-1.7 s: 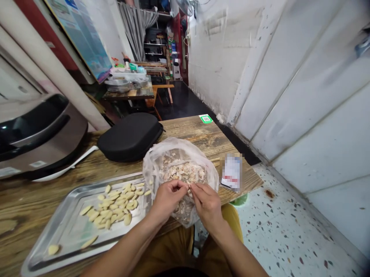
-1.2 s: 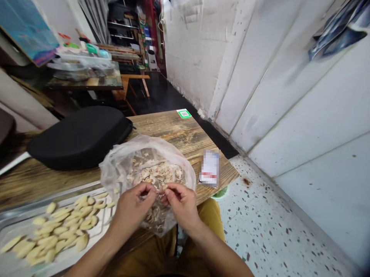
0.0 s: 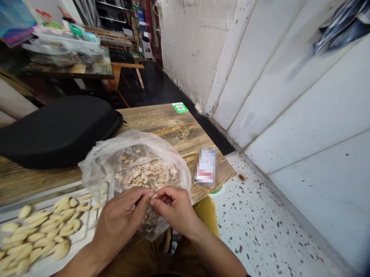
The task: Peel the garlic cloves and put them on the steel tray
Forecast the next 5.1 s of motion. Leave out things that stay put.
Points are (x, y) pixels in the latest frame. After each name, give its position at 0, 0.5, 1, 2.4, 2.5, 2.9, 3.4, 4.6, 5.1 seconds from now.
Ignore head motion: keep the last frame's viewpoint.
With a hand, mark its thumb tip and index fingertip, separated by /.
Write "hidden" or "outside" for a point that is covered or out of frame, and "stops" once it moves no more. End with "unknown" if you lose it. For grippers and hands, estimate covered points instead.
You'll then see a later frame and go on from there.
garlic clove: (153, 197) (156, 196) (156, 200) (144, 218) (142, 219) (149, 193) (153, 189) (150, 200) (150, 198)
left hand: (151, 197)/(153, 195) (153, 194)/(156, 193) (156, 200)/(152, 204) (138, 223)/(141, 224) (139, 222)/(142, 224) (143, 193)/(149, 196) (139, 194)/(155, 187) (141, 198)/(152, 199) (142, 197)/(150, 200)
right hand: (151, 201)/(150, 204) (154, 200)/(157, 207) (157, 205)/(152, 204) (148, 213)/(149, 229) (146, 221)/(147, 223) (140, 206)/(143, 208) (156, 189)/(155, 181) (151, 199)/(153, 196) (153, 201)/(153, 198)

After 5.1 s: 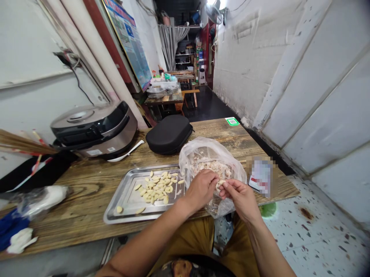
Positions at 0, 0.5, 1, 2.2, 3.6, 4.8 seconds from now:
left hand: (217, 179)/(221, 184) (215, 180)/(223, 176) (219, 181)/(222, 181) (219, 178)/(221, 182) (218, 179)/(220, 181) (222, 181)/(222, 184)

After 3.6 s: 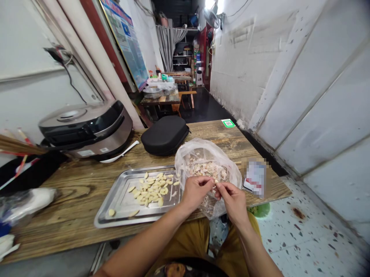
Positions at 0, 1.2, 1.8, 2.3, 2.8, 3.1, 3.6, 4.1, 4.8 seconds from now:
left hand: (214, 180)/(216, 182) (217, 183)/(217, 186) (221, 185)/(221, 184) (217, 185)/(217, 186) (219, 185)/(219, 186) (220, 187)/(219, 185) (218, 189)/(217, 185) (213, 185)/(211, 181) (213, 187)/(214, 183)
right hand: (218, 184)/(215, 187) (218, 189)/(214, 188) (227, 184)/(223, 191) (219, 187)/(217, 190) (220, 186)/(219, 190) (220, 184)/(219, 189) (225, 177)/(224, 186) (214, 183)/(212, 181) (215, 186)/(212, 187)

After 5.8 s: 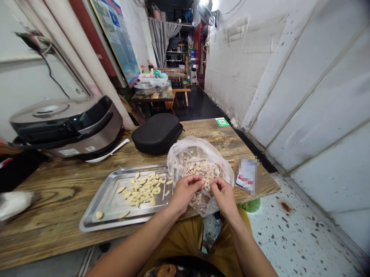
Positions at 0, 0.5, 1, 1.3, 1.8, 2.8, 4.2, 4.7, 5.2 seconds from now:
garlic clove: (203, 180) (192, 180) hidden hidden hidden hidden hidden hidden hidden
garlic clove: hidden hidden hidden hidden (199, 168) (203, 179) (207, 176) (207, 178) (201, 169)
left hand: (207, 181)/(204, 179) (196, 181)/(194, 181) (141, 184)/(146, 181) (144, 186)/(150, 184) (190, 179)/(193, 176) (201, 182)/(202, 183) (205, 177)/(209, 173) (206, 180)/(213, 180) (203, 169)/(201, 166)
right hand: (211, 182)/(210, 187) (202, 188)/(199, 192) (207, 178)/(204, 183) (194, 174)/(191, 179) (199, 172)/(197, 167) (205, 182)/(202, 177) (210, 179)/(206, 175) (210, 178)/(207, 182) (209, 169)/(209, 174)

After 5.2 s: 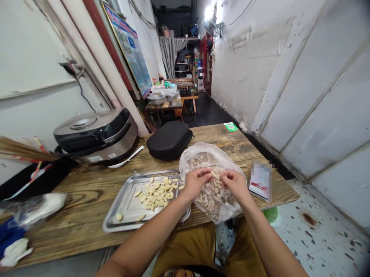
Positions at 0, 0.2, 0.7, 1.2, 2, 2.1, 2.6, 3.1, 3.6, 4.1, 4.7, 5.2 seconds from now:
garlic clove: (213, 174) (207, 170) (213, 173) (214, 174) (215, 173) (215, 175) (215, 182) (215, 177) (215, 177) (217, 176) (216, 174) (219, 173)
left hand: (214, 174)/(213, 171) (210, 169)/(207, 168) (214, 175)/(212, 171) (214, 175)/(213, 173) (218, 174)/(215, 171) (218, 177)/(215, 174) (217, 182)/(216, 174) (217, 177)/(214, 176) (216, 175)/(215, 175) (216, 176)/(217, 175) (213, 173)/(215, 174) (218, 176)/(221, 170)
right hand: (221, 175)/(221, 179) (215, 173)/(220, 181) (217, 175)/(213, 173) (217, 177)/(215, 176) (216, 175)/(214, 176) (216, 175)/(214, 179) (218, 175)/(218, 182) (215, 180)/(211, 174) (217, 178)/(212, 174) (219, 179)/(215, 173) (219, 177)/(216, 172) (221, 177)/(218, 180)

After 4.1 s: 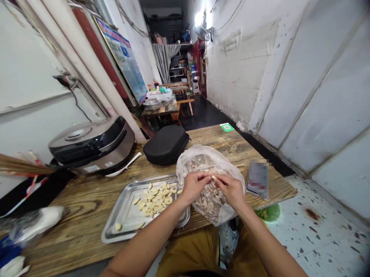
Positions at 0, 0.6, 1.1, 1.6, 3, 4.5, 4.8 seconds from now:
left hand: (212, 177)/(213, 176) (209, 175)/(212, 176) (215, 177)/(217, 172) (218, 180)/(221, 178) (179, 174)/(182, 172) (163, 191)/(163, 193) (169, 194)/(169, 189)
right hand: (215, 180)/(212, 175) (215, 178)/(213, 174) (217, 178)/(215, 181) (220, 173)/(221, 187) (253, 184)/(247, 182) (269, 176)/(271, 165) (262, 175)/(276, 168)

